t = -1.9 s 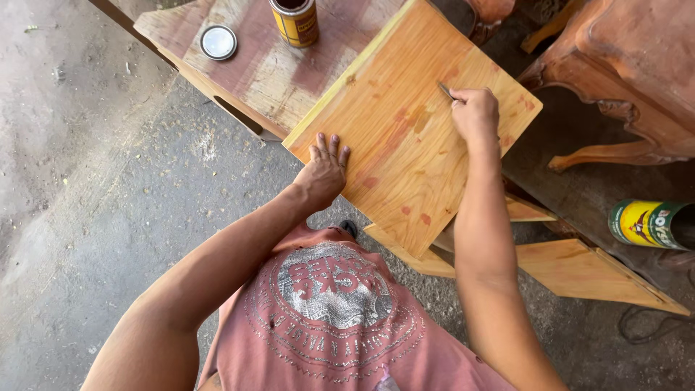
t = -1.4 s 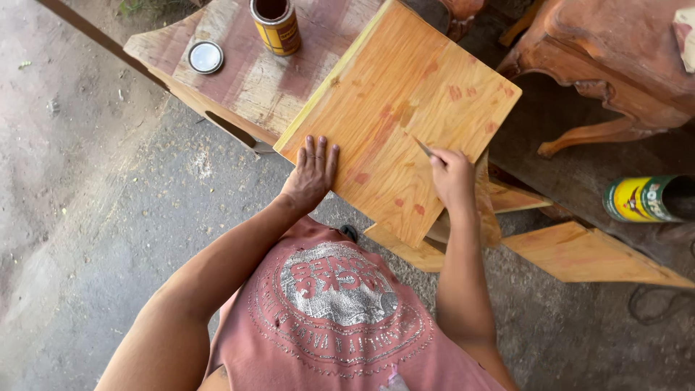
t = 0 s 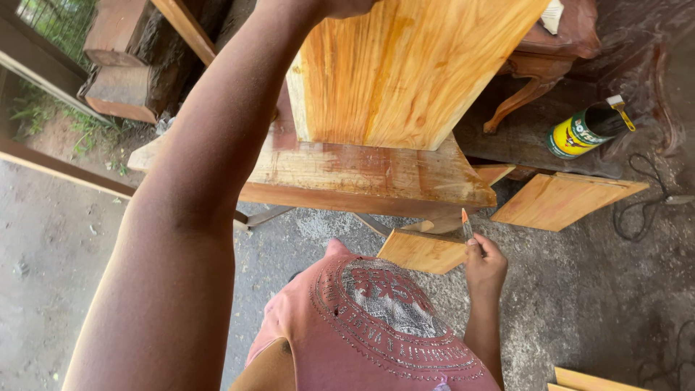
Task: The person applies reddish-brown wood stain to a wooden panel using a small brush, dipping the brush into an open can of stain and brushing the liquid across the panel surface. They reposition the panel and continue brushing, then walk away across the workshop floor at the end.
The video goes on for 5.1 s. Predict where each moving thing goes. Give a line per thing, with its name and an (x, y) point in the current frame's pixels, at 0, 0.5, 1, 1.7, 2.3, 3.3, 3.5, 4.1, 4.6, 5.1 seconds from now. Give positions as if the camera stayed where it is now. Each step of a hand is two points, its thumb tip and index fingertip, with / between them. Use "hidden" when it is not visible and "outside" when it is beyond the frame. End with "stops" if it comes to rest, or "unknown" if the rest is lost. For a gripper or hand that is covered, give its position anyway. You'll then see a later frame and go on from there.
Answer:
wooden panel with a pale edge: hidden hidden (408, 56) (484, 88) (400, 91) (414, 87) (402, 69) (399, 78) stops
small open yellow can of stain: (260, 105) (260, 105) (260, 105) (260, 105) (260, 105) (260, 105) (260, 105) (258, 112) (301, 148) (288, 140)
small metal applicator blade: (467, 227) (466, 203) (485, 101) (448, 39) outside (497, 114) (482, 148) (382, 138) (310, 136) (344, 133)
right hand: (471, 241)/(473, 234) (464, 218)/(460, 218) (462, 100)/(470, 108) (555, 35)/(568, 21) (408, 8)/(417, 1) (481, 120)/(493, 119) (478, 159)/(486, 153) (397, 150)/(391, 137) (332, 142)/(326, 132) (369, 140)/(365, 133)

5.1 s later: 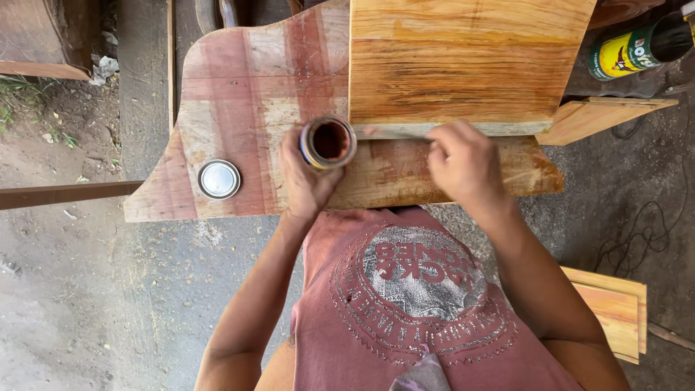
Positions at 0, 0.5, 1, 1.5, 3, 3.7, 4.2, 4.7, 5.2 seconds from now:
small open yellow can of stain: (327, 144) (288, 106) (286, 108) (289, 107) (287, 101) (278, 59) stops
small metal applicator blade: (402, 135) (442, 74) (422, 74) (461, 71) (420, 65) (451, 16) (440, 24) (465, 11) outside
left hand: (344, 158)/(300, 127) (317, 125)/(263, 93) (315, 125)/(261, 93) (317, 126)/(265, 94) (316, 123)/(266, 90) (311, 81)/(261, 58) stops
right hand: (437, 144)/(432, 136) (455, 98)/(455, 81) (435, 95)/(434, 80) (466, 87)/(466, 74) (430, 94)/(427, 76) (444, 54)/(452, 31) (450, 59)/(454, 35) (455, 54)/(459, 32) (455, 30)/(461, 5)

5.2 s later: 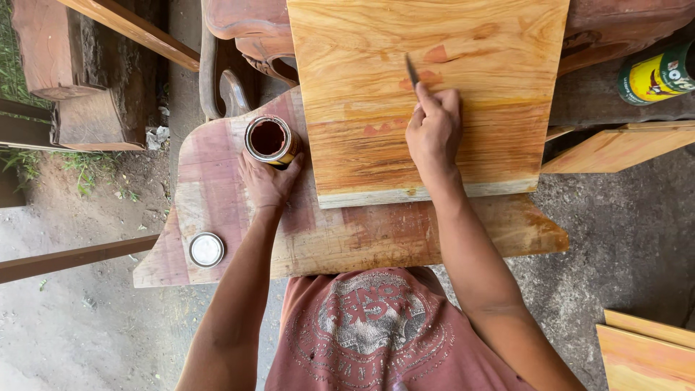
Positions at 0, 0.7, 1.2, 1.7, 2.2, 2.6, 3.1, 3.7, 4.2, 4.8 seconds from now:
small metal applicator blade: (413, 72) (395, 62) (407, 51) (374, 33) (371, 37) (340, 21) (477, 12) (435, 30) (468, 29) (488, 4)
right hand: (428, 101)/(429, 80) (404, 96)/(401, 78) (406, 86)/(400, 70) (397, 51)/(393, 36) (396, 58)/(389, 34) (363, 43)/(360, 25) (475, 51)/(481, 28) (448, 61)/(452, 44) (470, 65)/(475, 42) (474, 40)/(479, 19)

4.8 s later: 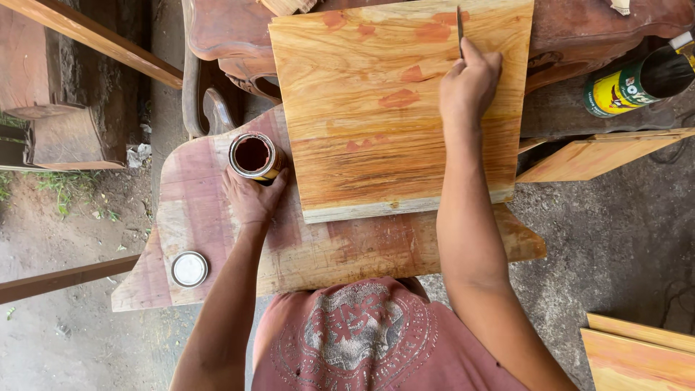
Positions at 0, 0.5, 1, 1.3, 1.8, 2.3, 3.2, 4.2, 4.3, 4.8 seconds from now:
small open yellow can of stain: (255, 157) (255, 158) (255, 157) (255, 157) (255, 153) (314, 228) (372, 235) stops
small metal applicator blade: (460, 28) (417, 49) (501, 28) (442, 42) (446, 99) (506, 39) (486, 11) (506, 11) (491, 24) (524, 3)
left hand: (286, 173)/(241, 160) (287, 173)/(242, 160) (286, 173)/(240, 159) (286, 172)/(240, 161) (285, 172)/(236, 143) (338, 237)/(296, 213) (384, 252)/(358, 214) (387, 252)/(358, 215) stops
right hand: (449, 61)/(453, 42) (441, 67)/(440, 49) (496, 57)/(499, 37) (459, 64)/(456, 51) (455, 114)/(453, 107) (511, 69)/(514, 50) (485, 49)/(484, 35) (513, 43)/(514, 23) (508, 49)/(506, 32) (534, 29)/(530, 8)

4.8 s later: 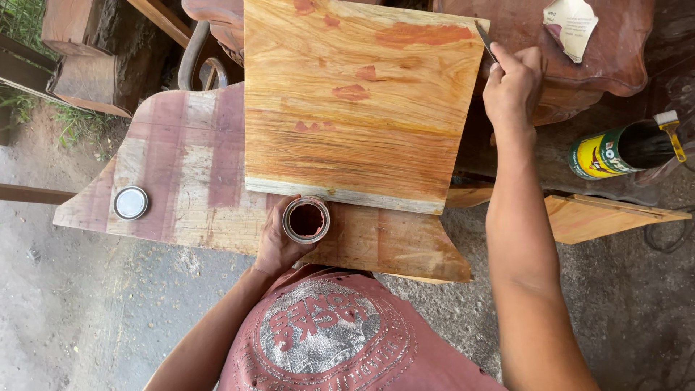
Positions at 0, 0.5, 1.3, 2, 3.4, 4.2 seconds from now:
small open yellow can of stain: (306, 218) (306, 217) (305, 220) (349, 230) (375, 198) (375, 197)
small metal applicator blade: (484, 39) (469, 52) (452, 62) hidden (489, 100) (453, 114)
left hand: (317, 239)/(294, 196) (317, 237)/(295, 195) (318, 239)/(294, 197) (348, 253)/(349, 201) (379, 223)/(370, 169) (376, 227)/(368, 170)
right hand: (491, 65)/(489, 45) (490, 65)/(483, 47) (477, 78)/(468, 67) (371, 228)/(368, 220) (504, 123)/(497, 106) (473, 129)/(470, 115)

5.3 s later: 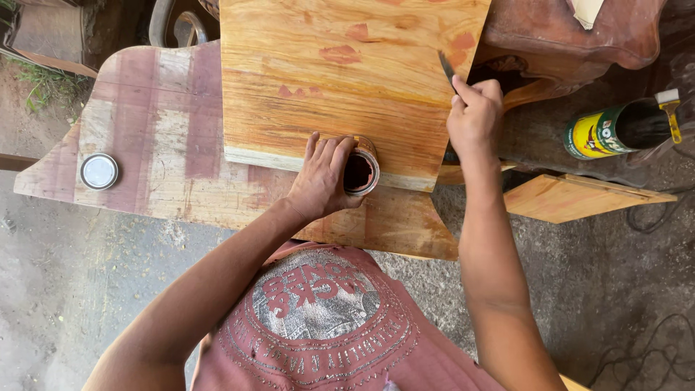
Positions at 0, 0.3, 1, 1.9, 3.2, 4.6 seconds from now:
small open yellow can of stain: (358, 168) (359, 168) (362, 166) (362, 166) (304, 188) (223, 170)
small metal applicator blade: (447, 70) (441, 74) (472, 39) (454, 31) (401, 175) (282, 155)
left hand: (359, 197)/(351, 138) (359, 199)/(352, 139) (360, 199)/(354, 138) (361, 198)/(354, 136) (310, 210)/(292, 160) (238, 190)/(199, 149)
right hand: (464, 89)/(461, 73) (464, 88)/(461, 73) (473, 70)/(472, 53) (456, 63)/(457, 49) (413, 191)/(408, 176) (296, 170)/(290, 155)

